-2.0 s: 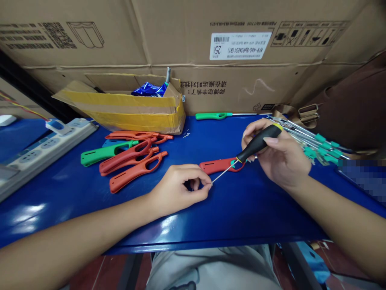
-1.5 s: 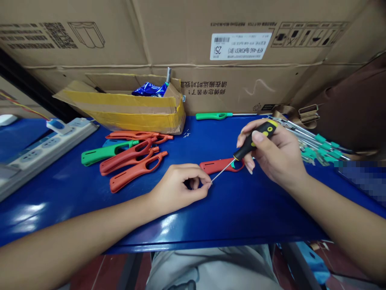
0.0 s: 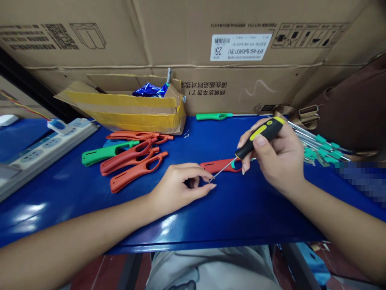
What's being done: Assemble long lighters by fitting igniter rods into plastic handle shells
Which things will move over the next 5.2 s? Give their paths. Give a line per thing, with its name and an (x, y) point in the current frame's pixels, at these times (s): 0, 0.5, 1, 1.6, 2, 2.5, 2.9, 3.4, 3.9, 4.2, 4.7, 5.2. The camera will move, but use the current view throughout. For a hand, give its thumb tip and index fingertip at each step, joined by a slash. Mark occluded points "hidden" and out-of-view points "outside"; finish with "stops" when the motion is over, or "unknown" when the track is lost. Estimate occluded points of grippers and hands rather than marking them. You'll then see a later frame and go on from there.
black and yellow screwdriver: (249, 146) (237, 127) (227, 139) (227, 141) (224, 142) (221, 141) (221, 140) (223, 141) (214, 140) (215, 139) (215, 141) (222, 142)
tiny silver screw: (212, 179) (202, 165) (200, 170) (202, 170) (203, 170) (202, 171) hidden hidden hidden hidden hidden hidden
left hand: (213, 185)/(215, 180) (208, 177)/(212, 164) stops
right hand: (255, 136)/(254, 132) (234, 116)/(241, 114) (223, 133)/(230, 128) (222, 140)/(228, 132) (217, 142)/(221, 130) (215, 149)/(214, 118) (213, 149)/(210, 120) (210, 146)/(210, 122) (217, 138)/(202, 112) (219, 136)/(203, 110) (216, 141)/(204, 120) (214, 147)/(213, 128)

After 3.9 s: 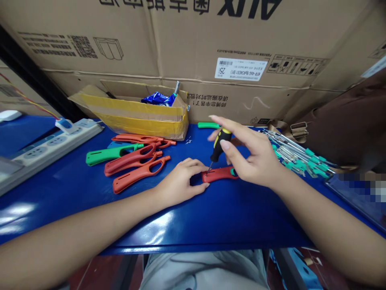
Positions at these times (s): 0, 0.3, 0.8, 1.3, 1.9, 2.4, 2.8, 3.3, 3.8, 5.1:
black and yellow screwdriver: (219, 147) (219, 147) (219, 148) (225, 150) (218, 150) (223, 149) (224, 151) (225, 153) (221, 153) (220, 149)
right hand: (221, 146)/(209, 123) (223, 145)/(211, 122) (220, 149)/(210, 130) (217, 154)/(217, 137) (223, 151)/(211, 127) (218, 154)/(214, 137) (219, 156)/(216, 139) (218, 154)/(217, 136) (224, 158)/(213, 136) (228, 150)/(212, 129)

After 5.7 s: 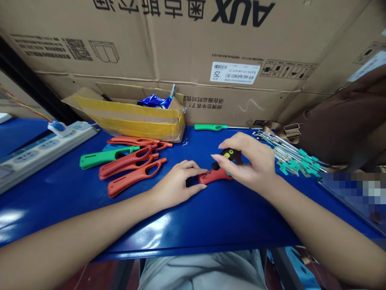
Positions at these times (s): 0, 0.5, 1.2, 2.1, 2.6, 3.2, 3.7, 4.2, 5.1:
black and yellow screwdriver: (222, 158) (219, 154) (217, 156) (212, 157) (213, 153) (228, 143) (239, 140) (254, 135) (250, 132)
red long lighter with green trigger: (220, 175) (219, 174) (219, 174) (219, 176) (220, 176) (222, 174) (219, 172) (224, 167) hidden
left hand: (206, 186)/(210, 173) (206, 186)/(211, 173) (207, 186)/(210, 173) (206, 185)/(210, 174) (208, 187)/(210, 175) (206, 187)/(209, 175) (211, 188)/(216, 172) (225, 175)/(229, 167) unknown
right hand: (215, 158)/(216, 150) (218, 158)/(207, 132) (213, 161)/(207, 140) (212, 163)/(204, 145) (217, 160)/(206, 139) (228, 148)/(227, 125) (243, 135)/(247, 137) (248, 134)/(253, 130) (250, 137)/(246, 133)

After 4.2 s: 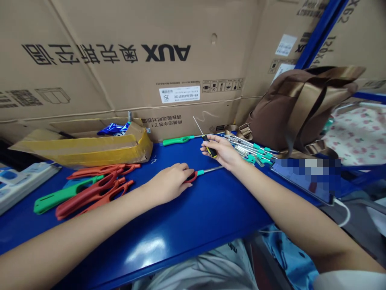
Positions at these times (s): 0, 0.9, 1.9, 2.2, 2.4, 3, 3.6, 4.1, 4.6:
red long lighter with green trigger: (189, 176) hidden (185, 138) stops
right hand: (201, 143)/(206, 138) (205, 144)/(202, 142) (205, 144)/(202, 141) (205, 145)/(201, 142) (204, 147)/(200, 144) (204, 147)/(200, 144) (204, 147)/(200, 144) (203, 148)/(200, 146) (209, 148)/(209, 147)

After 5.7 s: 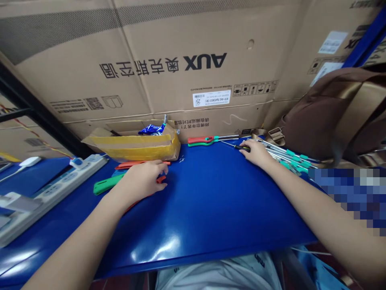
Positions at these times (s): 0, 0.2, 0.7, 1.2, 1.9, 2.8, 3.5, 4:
red handle shell half: (138, 201) (139, 200) (140, 197) (183, 192) (201, 188) (204, 176) (204, 172) (213, 160)
red handle shell half: hidden hidden hidden hidden (202, 190) (204, 179) (205, 178) (207, 176)
left hand: (164, 183)/(165, 176) (162, 182)/(162, 177) (159, 189)/(153, 187) (193, 199)/(193, 194) (206, 197)/(211, 183) (197, 182)/(199, 171) (196, 183)/(197, 166) (196, 182)/(198, 167)
right hand: (240, 150)/(238, 147) (241, 149)/(239, 147) (245, 141)/(241, 140) (219, 170)/(215, 171) (222, 184)/(218, 184) (217, 186)/(209, 173) (215, 176)/(211, 168) (223, 155)/(223, 155)

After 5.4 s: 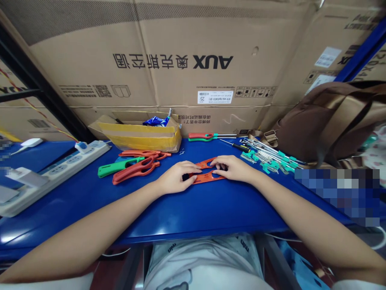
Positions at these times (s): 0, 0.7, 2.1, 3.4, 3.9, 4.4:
red handle shell half: (203, 164) (191, 162) stops
red handle shell half: (204, 177) (207, 174) (197, 173) (198, 168) stops
metal igniter rod: hidden hidden (229, 143) (205, 172) stops
left hand: (197, 177)/(205, 174) (199, 175)/(204, 172) (189, 177)/(191, 175) (200, 168)/(199, 173) (201, 176)/(203, 174) (199, 176)/(202, 173)
right hand: (213, 173)/(210, 167) (237, 143)/(233, 144) (232, 145)/(232, 145) (211, 171)/(213, 174) (209, 176)/(221, 177) (211, 176)/(222, 178)

